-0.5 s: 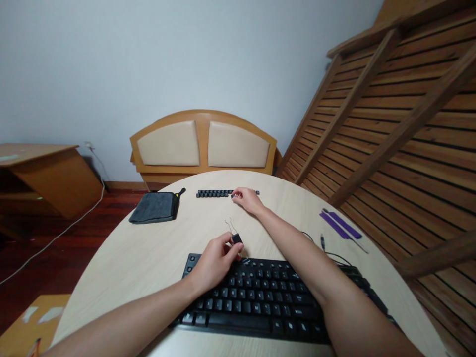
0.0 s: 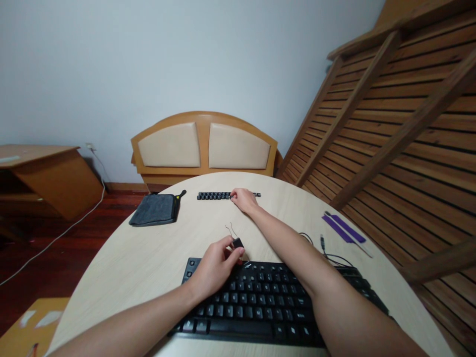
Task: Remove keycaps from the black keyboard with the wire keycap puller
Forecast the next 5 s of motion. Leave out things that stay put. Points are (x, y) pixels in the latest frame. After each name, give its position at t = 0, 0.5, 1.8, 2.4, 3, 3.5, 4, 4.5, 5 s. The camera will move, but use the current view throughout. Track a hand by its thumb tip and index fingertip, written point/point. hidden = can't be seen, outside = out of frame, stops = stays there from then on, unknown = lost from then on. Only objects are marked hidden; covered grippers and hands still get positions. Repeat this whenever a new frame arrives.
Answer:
wire keycap puller with black handle: (237, 242) (236, 242) (237, 242) (237, 243) (237, 243) (237, 242) (237, 242) (236, 239) (266, 215)
coiled black USB cable: (307, 238) (307, 238) (307, 244) (307, 249) (302, 241) (295, 235) (301, 242) stops
left hand: (244, 248)/(242, 255) (244, 248)/(242, 256) (245, 250)/(241, 256) (246, 250)/(241, 256) (245, 250)/(242, 256) (245, 250)/(242, 256) (245, 250)/(241, 256) (245, 245)/(242, 250) (269, 223)/(271, 224)
right hand: (233, 199)/(231, 196) (233, 199)/(231, 196) (303, 231)/(303, 232) (322, 263)/(320, 252) (298, 233)/(299, 233) (300, 239)/(285, 234) (302, 241)/(292, 238) (303, 229)/(302, 227) (302, 243)/(297, 237)

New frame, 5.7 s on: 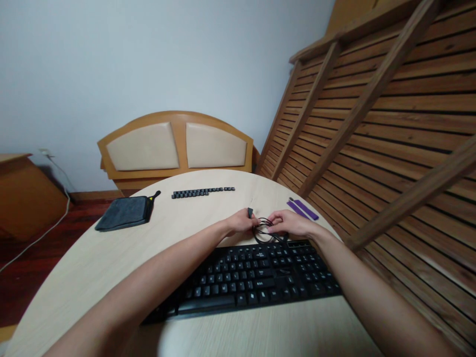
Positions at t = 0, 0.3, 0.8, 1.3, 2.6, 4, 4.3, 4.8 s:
wire keycap puller with black handle: (250, 212) (250, 214) (250, 213) (249, 212) (252, 211) (251, 209) (252, 211) (260, 211)
left hand: (264, 223)/(257, 226) (266, 226)/(255, 223) (266, 223)/(255, 219) (267, 225)/(254, 219) (270, 223)/(261, 219) (262, 215)/(258, 214) (264, 216)/(260, 217) (267, 221)/(263, 217)
right hand: (267, 231)/(268, 225) (269, 226)/(272, 223) (274, 245)/(267, 245) (281, 228)/(286, 230) (264, 215)/(259, 207) (268, 218)/(270, 219) (266, 218)/(267, 221) (266, 226)/(267, 221)

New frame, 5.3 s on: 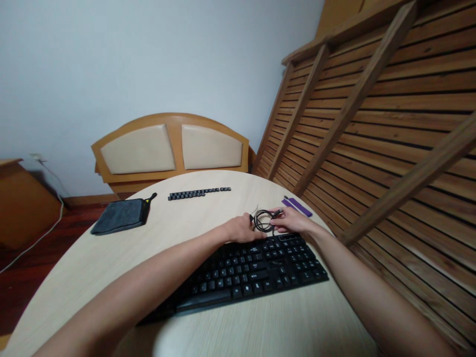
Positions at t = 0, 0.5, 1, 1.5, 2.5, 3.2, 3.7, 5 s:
wire keycap puller with black handle: (252, 218) (259, 231) (236, 218) (212, 227) (222, 246) (213, 234) (208, 233) (203, 236)
black keycap: hidden hidden hidden hidden hidden (223, 249) (217, 251) (208, 193)
left hand: (267, 237)/(252, 225) (271, 245)/(264, 235) (237, 221)/(239, 226) (219, 233)/(220, 233) (225, 250)/(223, 258) (221, 240)/(218, 247) (218, 238)/(216, 246) (209, 241)/(207, 248)
right hand: (267, 223)/(266, 214) (276, 216)/(280, 208) (254, 220)/(248, 212) (261, 214)/(260, 204) (229, 257)/(226, 255) (223, 259)/(223, 253) (219, 257)/(215, 253) (212, 195)/(208, 192)

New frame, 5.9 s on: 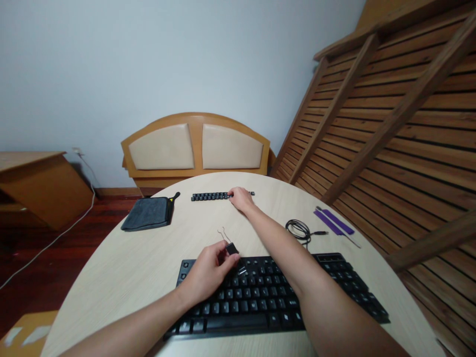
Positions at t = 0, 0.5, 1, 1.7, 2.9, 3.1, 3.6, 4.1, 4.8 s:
wire keycap puller with black handle: (231, 248) (231, 247) (231, 247) (245, 246) (252, 251) (252, 252) (245, 242) stops
left hand: (238, 255)/(236, 262) (239, 254)/(236, 262) (240, 254)/(237, 262) (255, 252)/(253, 259) (256, 261)/(253, 270) (256, 261)/(253, 270) (253, 251)/(249, 260) stops
right hand: (233, 198)/(228, 195) (232, 198)/(228, 194) (246, 237)/(241, 227) (261, 298)/(251, 264) (256, 276)/(257, 272) (254, 275)/(258, 274) (255, 273)/(254, 264) (253, 273)/(250, 267) (253, 279)/(247, 269)

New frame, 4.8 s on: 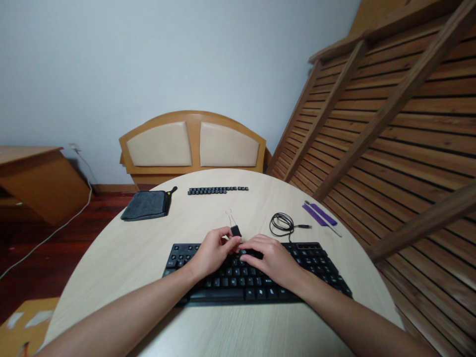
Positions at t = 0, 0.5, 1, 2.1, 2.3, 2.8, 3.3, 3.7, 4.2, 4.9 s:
wire keycap puller with black handle: (235, 230) (233, 229) (233, 230) (233, 231) (233, 231) (234, 231) (238, 232) (236, 230) (238, 234) (246, 242)
black keyboard: (257, 274) (257, 274) (257, 274) (257, 274) (257, 274) (257, 274) (257, 274) (247, 273) stops
black keycap: (242, 252) (245, 207) (230, 190) stops
left hand: (243, 239)/(238, 246) (238, 234)/(234, 243) (238, 236)/(234, 245) (238, 236)/(233, 245) (238, 236)/(233, 245) (239, 236)/(234, 245) (243, 240)/(240, 250) (243, 238)/(243, 244) (243, 240)/(242, 249) (248, 248)/(244, 258)
right hand: (241, 259)/(237, 251) (243, 211)/(243, 207) (229, 192)/(231, 188) (232, 191)/(229, 190) (231, 192)/(228, 190) (232, 193)/(228, 190) (249, 237)/(249, 237) (259, 271)/(251, 250) (251, 269)/(246, 252) (248, 261)/(248, 255)

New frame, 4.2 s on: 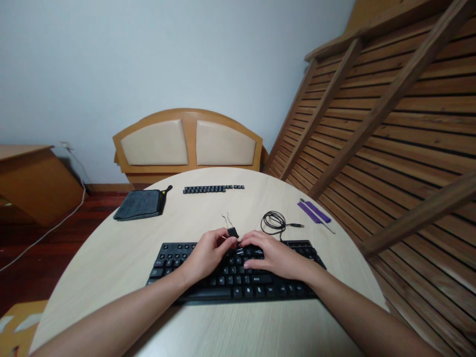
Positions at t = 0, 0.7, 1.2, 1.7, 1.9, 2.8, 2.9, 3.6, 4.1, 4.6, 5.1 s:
wire keycap puller with black handle: (232, 232) (241, 240) (236, 233) (232, 230) (234, 231) (231, 229) stops
black keycap: hidden hidden hidden (241, 248) (241, 248) (241, 248) (241, 248) (240, 189) (229, 188) stops
left hand: (237, 238)/(236, 247) (242, 247)/(239, 256) (238, 239)/(236, 249) (238, 236)/(237, 245) (239, 238)/(237, 247) (239, 237)/(237, 245) (238, 235)/(235, 244) stops
right hand: (245, 266)/(240, 250) (242, 259)/(242, 253) (241, 254)/(242, 253) (241, 254)/(239, 247) (241, 253)/(240, 247) (240, 254)/(239, 251) (240, 253)/(239, 251) (240, 193)/(238, 188) (233, 192)/(229, 189) stops

